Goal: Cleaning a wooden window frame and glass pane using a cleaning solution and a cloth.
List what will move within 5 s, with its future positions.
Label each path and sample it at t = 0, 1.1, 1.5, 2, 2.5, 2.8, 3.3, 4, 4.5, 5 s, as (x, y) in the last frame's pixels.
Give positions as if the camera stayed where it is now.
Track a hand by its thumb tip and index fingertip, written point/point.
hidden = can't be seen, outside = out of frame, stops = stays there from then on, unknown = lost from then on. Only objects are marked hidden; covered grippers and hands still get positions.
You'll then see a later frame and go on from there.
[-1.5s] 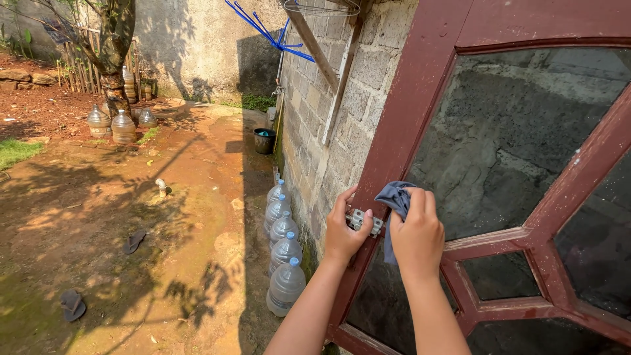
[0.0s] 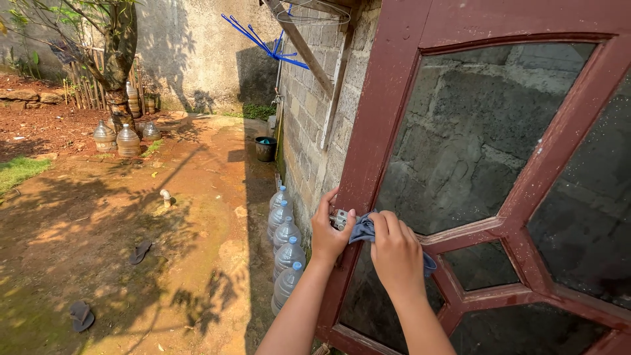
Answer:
blue-grey cloth: (367, 229) (395, 241) (398, 242) (394, 237) (376, 235) (404, 243) (413, 241) (377, 234) (419, 243) (382, 235)
right hand: (377, 239)/(373, 216) (411, 246)/(399, 226) (414, 250)/(403, 227) (410, 246)/(402, 224) (392, 242)/(382, 221) (418, 254)/(413, 228) (424, 250)/(425, 227) (389, 242)/(383, 221) (427, 255)/(428, 228) (395, 243)/(392, 220)

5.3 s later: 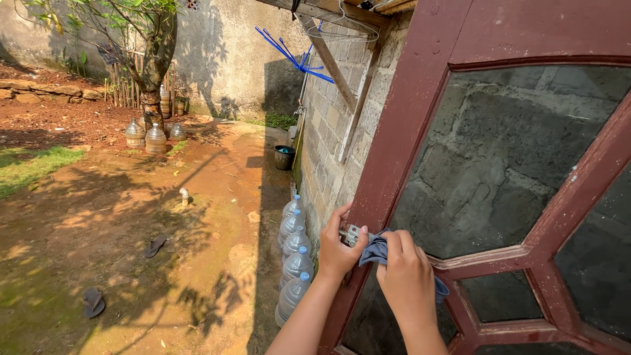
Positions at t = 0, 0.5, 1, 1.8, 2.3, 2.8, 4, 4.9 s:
blue-grey cloth: (376, 249) (406, 265) (410, 265) (372, 247) (387, 257) (406, 270) (387, 262) (405, 270)
right hand: (387, 261)/(388, 237) (414, 275)/(419, 251) (414, 274)/(425, 252) (377, 256)/(384, 237) (393, 268)/(397, 249) (410, 279)/(418, 258) (393, 273)/(396, 250) (409, 280)/(415, 258)

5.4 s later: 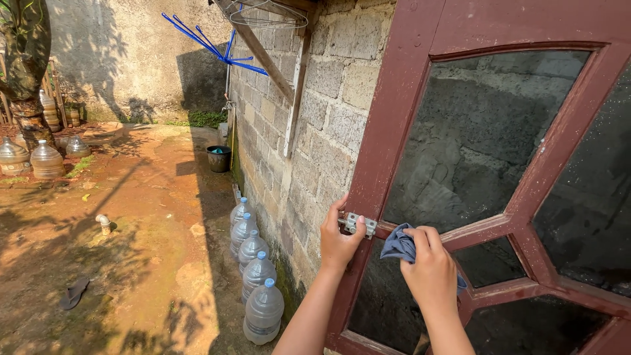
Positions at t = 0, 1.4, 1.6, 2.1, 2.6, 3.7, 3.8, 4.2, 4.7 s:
blue-grey cloth: (399, 245) (382, 226) (398, 195) (402, 165) (409, 129) (416, 101) (415, 95) (414, 104) (401, 135)
left hand: (362, 218)/(347, 193) (362, 220)/(343, 199) (369, 192)/(351, 165) (392, 150)/(366, 142) (385, 143)/(365, 141) (383, 148)/(363, 147) stops
right hand: (406, 252)/(409, 232) (389, 234)/(391, 211) (409, 203)/(411, 170) (414, 177)/(414, 151) (421, 137)/(421, 113) (421, 110)/(433, 96) (422, 104)/(435, 89) (418, 114)/(432, 97) (406, 146)/(416, 128)

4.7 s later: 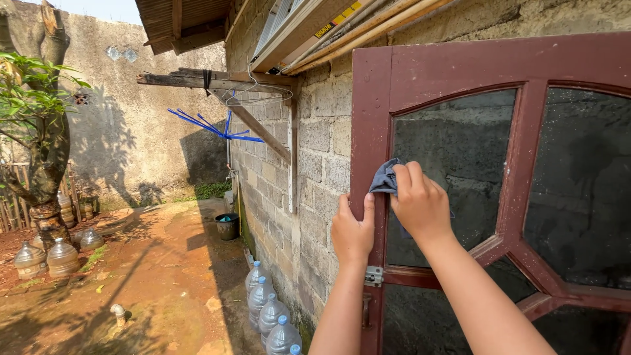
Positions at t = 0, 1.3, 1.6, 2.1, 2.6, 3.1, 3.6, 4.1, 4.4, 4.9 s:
blue-grey cloth: (386, 178) (417, 168) (415, 169) (409, 190) (388, 217) (388, 195) (394, 180) (388, 215) (387, 195) (398, 139)
right hand: (394, 187)/(398, 170) (428, 174)/(431, 158) (427, 175)/(428, 160) (420, 192)/(422, 178) (403, 223)/(397, 207) (405, 198)/(400, 184) (410, 186)/(406, 171) (406, 221)/(400, 206) (403, 200)/(398, 185) (417, 138)/(414, 125)

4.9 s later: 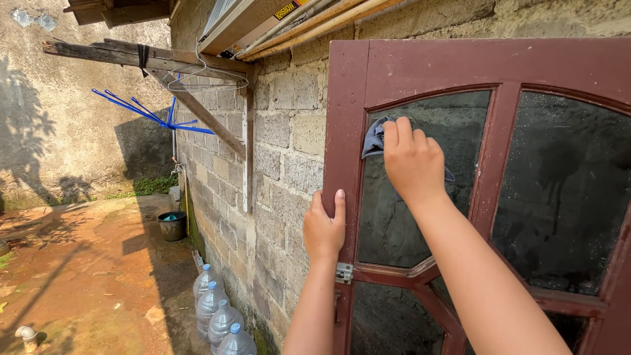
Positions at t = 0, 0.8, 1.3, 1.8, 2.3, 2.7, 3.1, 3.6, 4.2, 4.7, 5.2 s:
blue-grey cloth: (378, 138) (460, 107) (361, 137) (373, 145) (432, 134) (452, 141) (426, 167) (377, 199) (353, 269) (368, 270) (358, 269)
left hand: (341, 191)/(330, 194) (343, 192)/(330, 194) (341, 193)/(327, 194) (339, 194)/(327, 197) (339, 193)/(326, 197) (340, 195)/(328, 198) (341, 196)/(327, 199) (338, 197)/(325, 200) (329, 230)/(323, 239) (349, 250)/(320, 237) (355, 260)/(320, 238)
right hand: (396, 137)/(394, 124) (473, 117)/(480, 98) (377, 143)/(378, 128) (392, 145)/(386, 134) (452, 141)/(449, 126) (464, 154)/(469, 133) (434, 180)/(442, 158) (388, 213)/(390, 189) (373, 270)/(368, 264) (389, 274)/(382, 264) (370, 270)/(367, 261)

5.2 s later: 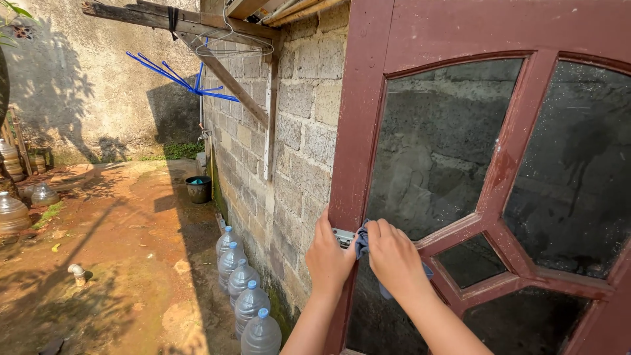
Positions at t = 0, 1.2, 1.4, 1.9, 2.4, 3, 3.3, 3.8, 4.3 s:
blue-grey cloth: (363, 240) (406, 249) (422, 237) (449, 217) (401, 242) (446, 202) (396, 228) (381, 248) (440, 225)
right hand: (375, 241)/(373, 232) (419, 261)/(415, 234) (432, 250)/(430, 226) (455, 231)/(462, 208) (414, 254)/(408, 228) (451, 218)/(455, 191) (408, 239)/(406, 214) (395, 255)/(387, 238) (451, 239)/(445, 218)

